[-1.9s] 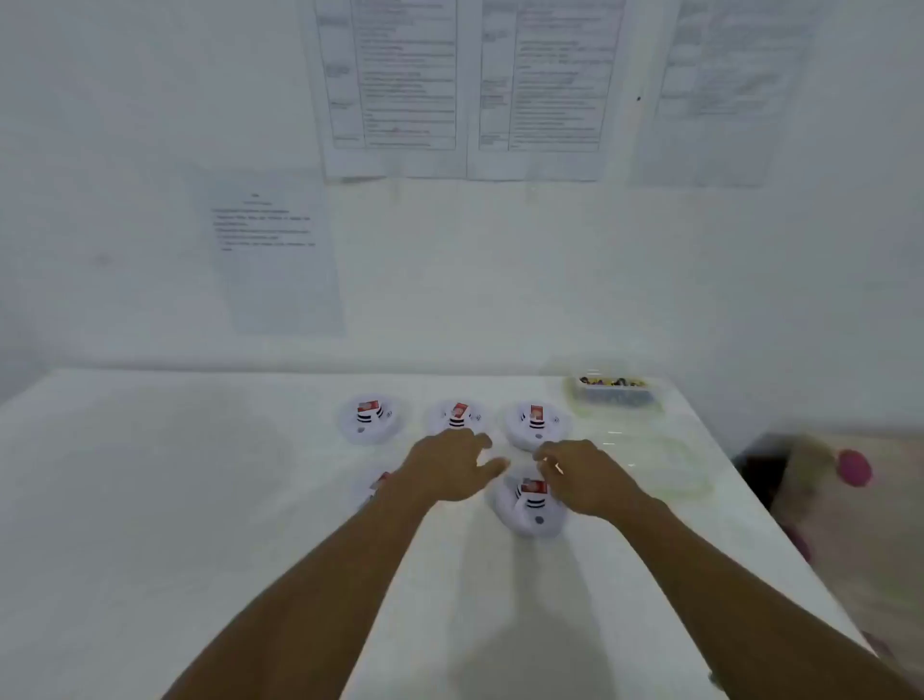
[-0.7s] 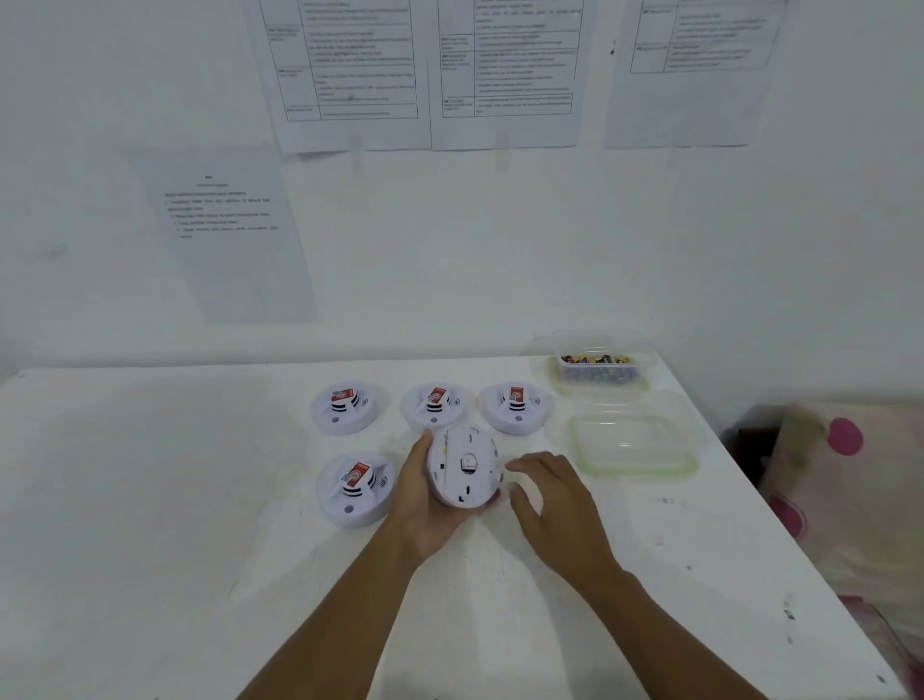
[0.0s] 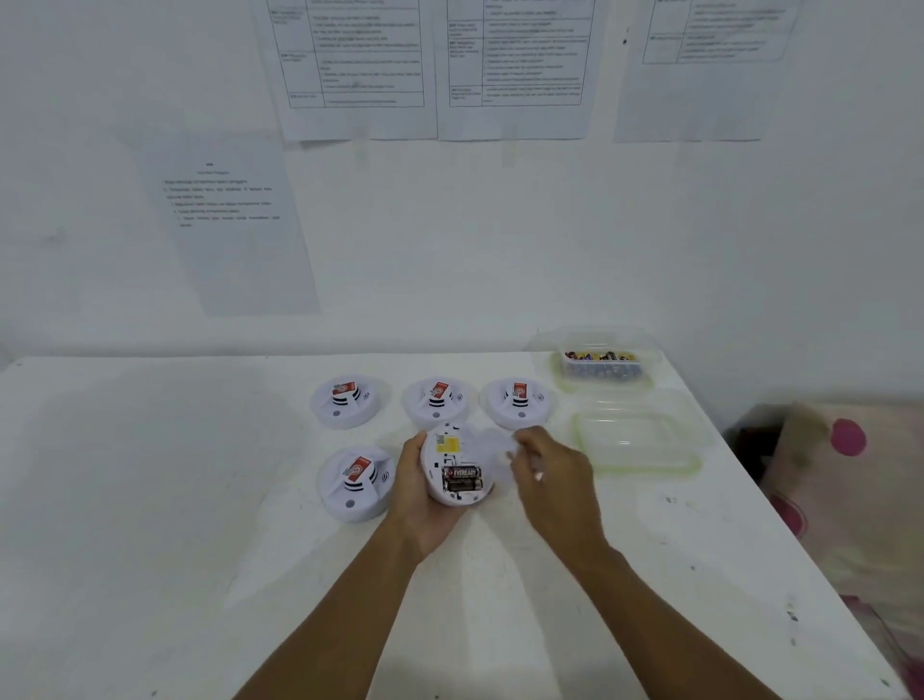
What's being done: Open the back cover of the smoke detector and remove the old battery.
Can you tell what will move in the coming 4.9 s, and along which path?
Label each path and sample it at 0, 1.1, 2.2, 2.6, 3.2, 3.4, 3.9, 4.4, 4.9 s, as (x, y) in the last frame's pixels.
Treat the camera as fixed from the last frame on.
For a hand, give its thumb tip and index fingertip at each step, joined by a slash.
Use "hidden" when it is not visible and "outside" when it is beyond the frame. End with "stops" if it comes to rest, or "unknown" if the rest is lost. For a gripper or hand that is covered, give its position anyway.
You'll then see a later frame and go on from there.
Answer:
round white smoke detector: (458, 465) (468, 451) (487, 435) (499, 435) (492, 423) (484, 421) (481, 423) (497, 426) (483, 442)
white plastic back cover: (498, 453) (544, 488) stops
black AA battery: (461, 472) (477, 458) (595, 385) (593, 430) stops
black AA battery: (462, 485) (479, 470) (496, 456) (507, 455) (503, 441) (495, 440) (494, 438) (618, 425) (600, 430)
left hand: (434, 435)/(470, 432) (440, 417)/(483, 418) (457, 404)/(499, 402) (464, 403)/(507, 400) (455, 394)/(504, 391) (451, 392)/(496, 388) (454, 394)/(498, 393) (460, 393)/(507, 395) (461, 415)/(477, 411)
right hand: (517, 452)/(511, 446) (470, 463)/(472, 433) (595, 379)/(589, 370) (614, 419)/(603, 421) (538, 429)/(531, 430) (523, 437)/(511, 433) (509, 429)/(511, 429) (622, 416)/(623, 412) (601, 394)/(593, 395)

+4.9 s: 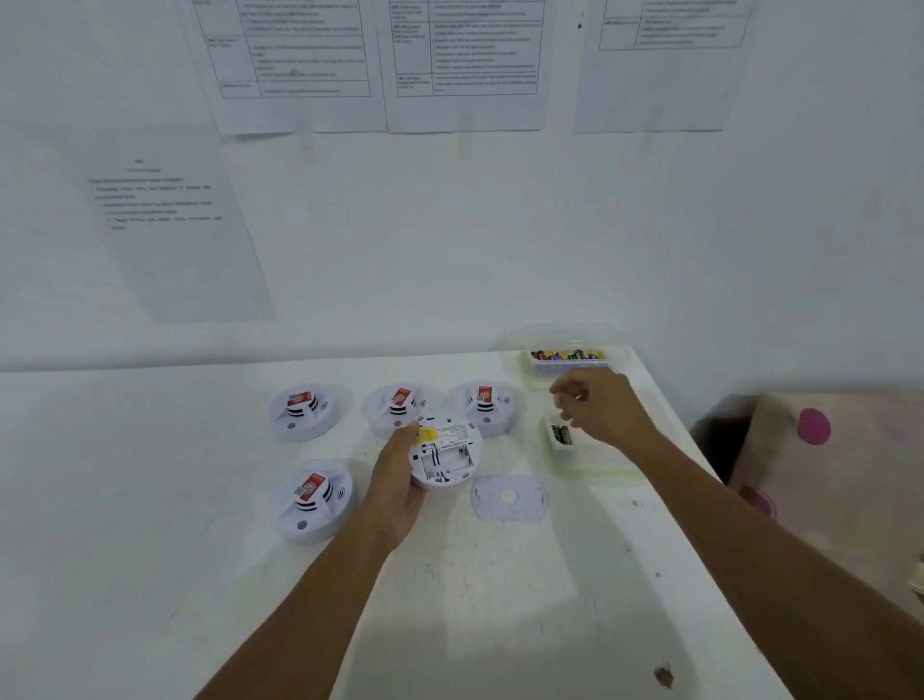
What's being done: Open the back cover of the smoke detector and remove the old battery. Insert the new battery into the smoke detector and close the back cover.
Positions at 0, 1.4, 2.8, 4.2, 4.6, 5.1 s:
round white smoke detector: (445, 452) (460, 488) stops
round white smoke detector: (315, 501) (288, 479) (243, 489) (252, 460) (250, 455) (349, 430)
white plastic back cover: hidden (290, 484) (325, 515) (358, 502) stops
black AA battery: hidden hidden (240, 499) (257, 472) (231, 473) (363, 415)
black AA battery: hidden hidden (226, 516) (243, 486) (242, 483) (336, 457)
left hand: (420, 425)/(438, 419) (269, 445)/(306, 441) (216, 454)/(258, 451) (222, 435)/(282, 429) (217, 432)/(278, 426) (309, 401)/(366, 402)
right hand: (565, 397)/(557, 399) (346, 485)/(335, 477) (331, 517)/(333, 485) (228, 484)/(254, 462) (232, 481)/(234, 460) (377, 409)/(371, 399)

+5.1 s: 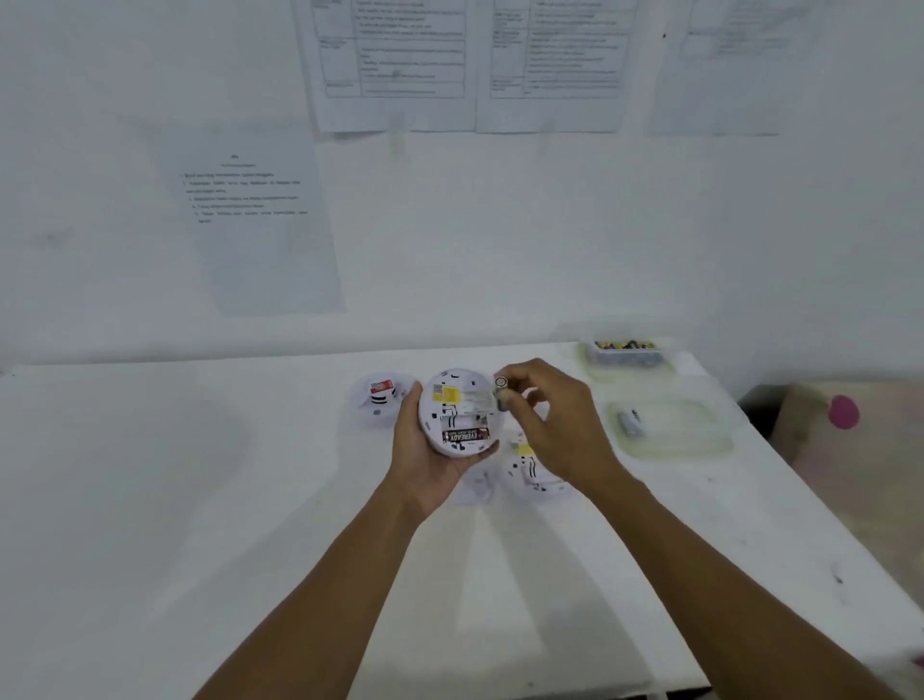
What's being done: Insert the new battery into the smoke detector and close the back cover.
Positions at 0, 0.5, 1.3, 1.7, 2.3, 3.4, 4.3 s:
round white smoke detector: (461, 413) (570, 397) (567, 386) (552, 386) (553, 384) (494, 413) (400, 480)
black AA battery: (501, 394) (665, 412) (655, 417) stops
black AA battery: (466, 434) (579, 418) (579, 404) (566, 404) (650, 382) (656, 420) (656, 420)
left hand: (421, 386)/(473, 386) (537, 369)/(575, 372) (540, 360)/(564, 359) (519, 364)/(553, 362) (519, 356)/(552, 358) (464, 381)/(477, 388) (366, 464)/(365, 475)
right hand: (505, 390)/(497, 381) (655, 400)/(661, 399) (613, 402)/(604, 400) (592, 404)/(585, 402) (648, 373)/(655, 365) (528, 405)/(530, 404) (430, 466)/(434, 470)

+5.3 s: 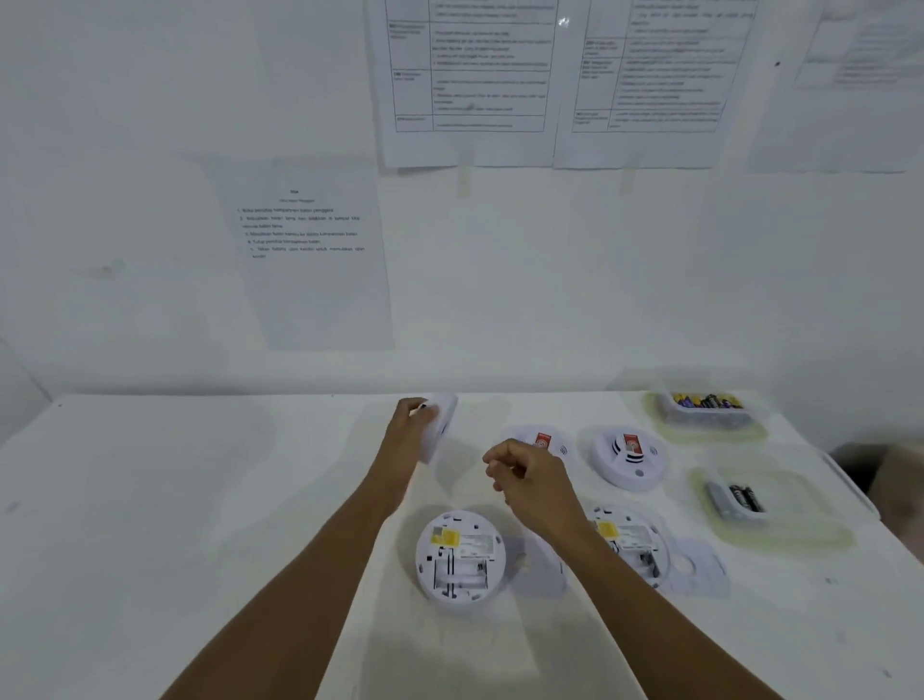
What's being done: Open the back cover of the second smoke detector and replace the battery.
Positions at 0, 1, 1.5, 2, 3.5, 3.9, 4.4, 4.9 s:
round white smoke detector: (437, 426) (413, 427) (366, 436) (368, 438) (414, 449) (444, 445) (625, 439) (672, 453)
white plastic back cover: hidden (421, 415) (451, 456) (450, 463) hidden hidden (483, 466) (483, 466)
blue and yellow AA battery: hidden hidden (373, 444) (377, 444) (427, 467) (452, 458) (749, 450) (768, 498)
blue and red AA battery: hidden hidden (377, 453) (379, 455) hidden (450, 474) (631, 464) (679, 478)
left hand: (437, 404)/(439, 407) (389, 403)/(434, 405) (330, 416)/(375, 413) (334, 415)/(380, 415) (388, 422)/(439, 428) (409, 414)/(463, 418) (590, 402)/(638, 409) (646, 420)/(676, 423)
right hand: (496, 463)/(485, 464) (419, 437)/(426, 410) (465, 431)/(449, 424) (454, 470)/(453, 452) (411, 482)/(420, 463) (447, 460)/(447, 450) (752, 426)/(755, 430) (787, 487)/(778, 498)

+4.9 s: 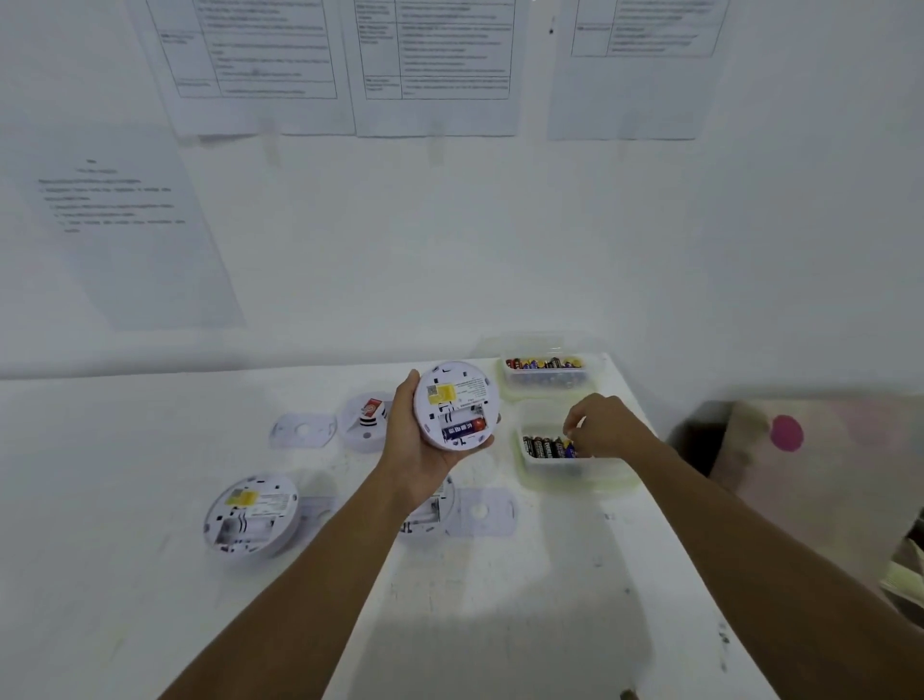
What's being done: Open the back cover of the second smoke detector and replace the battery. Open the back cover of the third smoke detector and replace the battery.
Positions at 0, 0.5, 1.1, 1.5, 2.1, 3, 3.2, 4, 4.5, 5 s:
round white smoke detector: (456, 406) (449, 400) (440, 392) (446, 392) (435, 399) (238, 417) (237, 421) (249, 420) (231, 421) (231, 421)
round white smoke detector: (367, 420) (367, 420) (367, 420) (367, 420) (367, 420) (367, 420) (367, 420) (367, 420) (376, 417) (335, 382)
white plastic back cover: (303, 430) (303, 430) (303, 430) (303, 430) (303, 430) (280, 427) (284, 430) (299, 429) stops
blue and red AA battery: (463, 429) (461, 419) (443, 408) (583, 442) (578, 449) stops
left hand: (422, 375)/(468, 378) (409, 370)/(460, 370) (394, 361)/(449, 365) (396, 355)/(452, 360) (405, 364)/(445, 366) (184, 415)/(190, 411) (184, 414)/(190, 413) (208, 392)/(206, 382) (393, 442)/(380, 396) (317, 362)/(359, 360)
right hand: (582, 434)/(569, 444) (490, 417)/(481, 413) (454, 398)/(464, 399) (577, 431)/(579, 426) (559, 398)/(554, 403) (283, 422)/(289, 408) (289, 438)/(298, 412) (327, 411)/(324, 395) (434, 404)/(410, 399) (339, 390)/(353, 368)

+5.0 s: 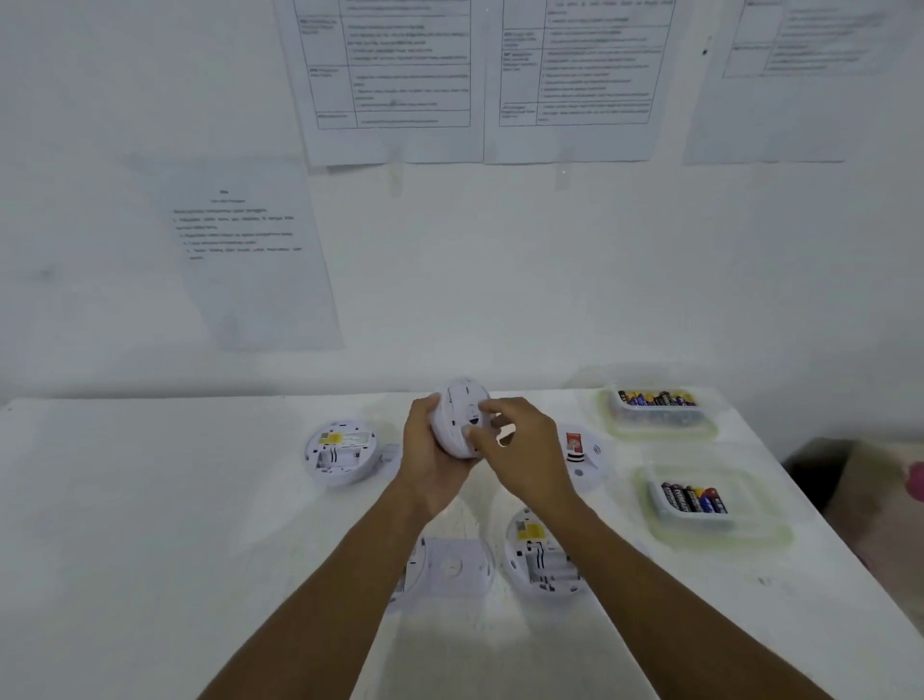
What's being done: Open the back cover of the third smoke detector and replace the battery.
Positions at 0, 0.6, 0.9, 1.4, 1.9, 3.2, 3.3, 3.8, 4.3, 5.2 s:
round white smoke detector: (459, 419) (438, 422) (398, 420) (405, 422) (420, 417) (558, 429) (578, 433) (604, 447) (583, 432) (611, 436)
white plastic back cover: (466, 416) (457, 403) (491, 459) (493, 464) hidden hidden (504, 469) stops
blue and yellow AA battery: hidden (441, 432) (402, 429) (408, 429) (427, 426) (699, 455) (735, 477) (726, 498) (736, 500) (763, 506)
blue and yellow AA battery: hidden (445, 444) (407, 440) (414, 440) (432, 438) (566, 453) (586, 459) (613, 472) (595, 455) (624, 460)
left hand: (443, 397)/(480, 395) (408, 395)/(450, 398) (367, 396)/(407, 395) (372, 397)/(413, 397) (392, 393)/(437, 391) (526, 399)/(569, 400) (548, 402)/(587, 401) (580, 418)/(604, 412) (545, 401)/(586, 398) (572, 402)/(617, 400)
right hand: (468, 428)/(478, 404) (465, 415)/(463, 409) (502, 428)/(490, 433) (491, 475)/(484, 444) (438, 430)/(438, 415) (690, 433)/(691, 431) (722, 455)/(726, 454) (743, 486)/(718, 481) (646, 461)/(627, 456) (645, 450)/(643, 458)

